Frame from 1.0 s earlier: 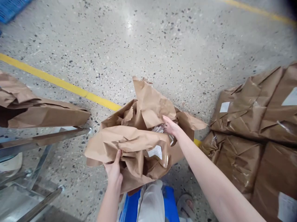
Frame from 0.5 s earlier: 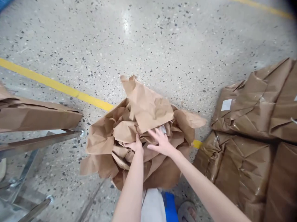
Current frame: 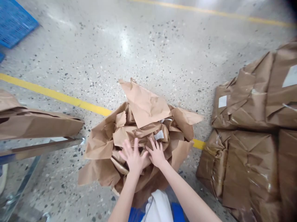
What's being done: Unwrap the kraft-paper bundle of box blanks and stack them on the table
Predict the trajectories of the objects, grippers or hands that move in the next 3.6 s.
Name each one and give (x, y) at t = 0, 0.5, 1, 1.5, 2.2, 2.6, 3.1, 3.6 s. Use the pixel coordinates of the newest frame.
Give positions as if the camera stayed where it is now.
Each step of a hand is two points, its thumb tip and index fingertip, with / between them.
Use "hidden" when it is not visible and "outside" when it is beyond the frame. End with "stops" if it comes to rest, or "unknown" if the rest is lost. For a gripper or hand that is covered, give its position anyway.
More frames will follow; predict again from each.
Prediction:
crumpled kraft wrapping paper: (139, 148) (138, 141) (137, 150) (134, 142) (137, 143) (137, 142) (134, 145) (138, 144)
left hand: (145, 149)/(134, 139) (145, 143)/(142, 133) (169, 147)/(161, 131) (147, 161)/(151, 148) (149, 147)/(152, 140) (161, 153)/(159, 147) (143, 155)/(144, 134) (139, 139)/(140, 130)
right hand: (150, 155)/(146, 146) (186, 173)/(180, 163) unknown

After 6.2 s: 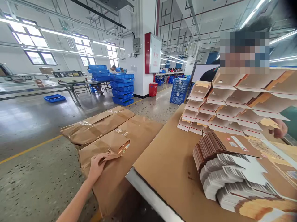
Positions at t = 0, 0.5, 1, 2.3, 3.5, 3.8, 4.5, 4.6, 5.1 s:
kraft-wrapped bundle of box blanks: (118, 157) (122, 155) (118, 151) (118, 145) (120, 141) (118, 135) (122, 140) stops
left hand: (109, 155)/(109, 155) (106, 159)/(99, 160) (110, 159)/(107, 163) (118, 150)/(117, 151) (122, 140)/(123, 137) (120, 139)/(123, 137) (137, 130)/(137, 127) (136, 131)/(137, 129) (136, 131)/(137, 129)

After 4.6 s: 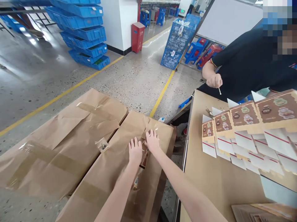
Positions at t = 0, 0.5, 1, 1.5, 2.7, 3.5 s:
kraft-wrapped bundle of box blanks: (128, 171) (128, 171) (125, 176) (124, 173) (126, 177) (131, 166)
left hand: (141, 147)/(140, 143) (140, 148)/(140, 144) (156, 151)/(150, 150) (156, 150)/(154, 151) (154, 147)/(152, 140) unknown
right hand: (146, 140)/(147, 134) (148, 139)/(148, 135) (150, 140)/(150, 136) (153, 142)/(153, 140) (164, 124)/(165, 122) (163, 144)/(163, 140)

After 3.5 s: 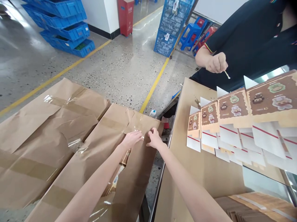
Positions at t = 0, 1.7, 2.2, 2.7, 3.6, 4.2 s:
kraft-wrapped bundle of box blanks: (109, 166) (113, 166) (108, 164) (111, 171) (109, 175) (110, 174)
right hand: (147, 140)/(148, 135) (131, 102)/(132, 104) (133, 135)/(140, 127) (126, 144)/(127, 138) (114, 209)/(115, 200) (115, 210)/(117, 201)

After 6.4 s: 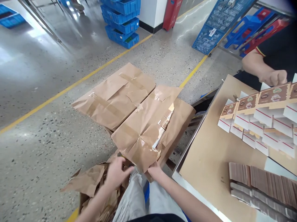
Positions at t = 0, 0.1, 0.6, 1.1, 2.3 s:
left hand: (131, 165)/(126, 162) (143, 174)/(137, 171) (146, 170)/(143, 166) (146, 171)/(143, 168) (145, 167)/(142, 167)

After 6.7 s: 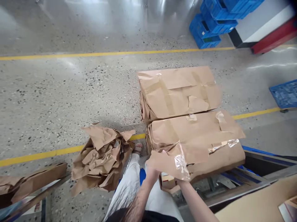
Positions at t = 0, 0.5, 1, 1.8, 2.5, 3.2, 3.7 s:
left hand: (161, 163)/(160, 160) (158, 158)/(157, 153) (176, 146)/(174, 146) (176, 136)/(172, 139) (173, 150)/(175, 142) (174, 142)/(175, 139) (176, 139)/(173, 141)

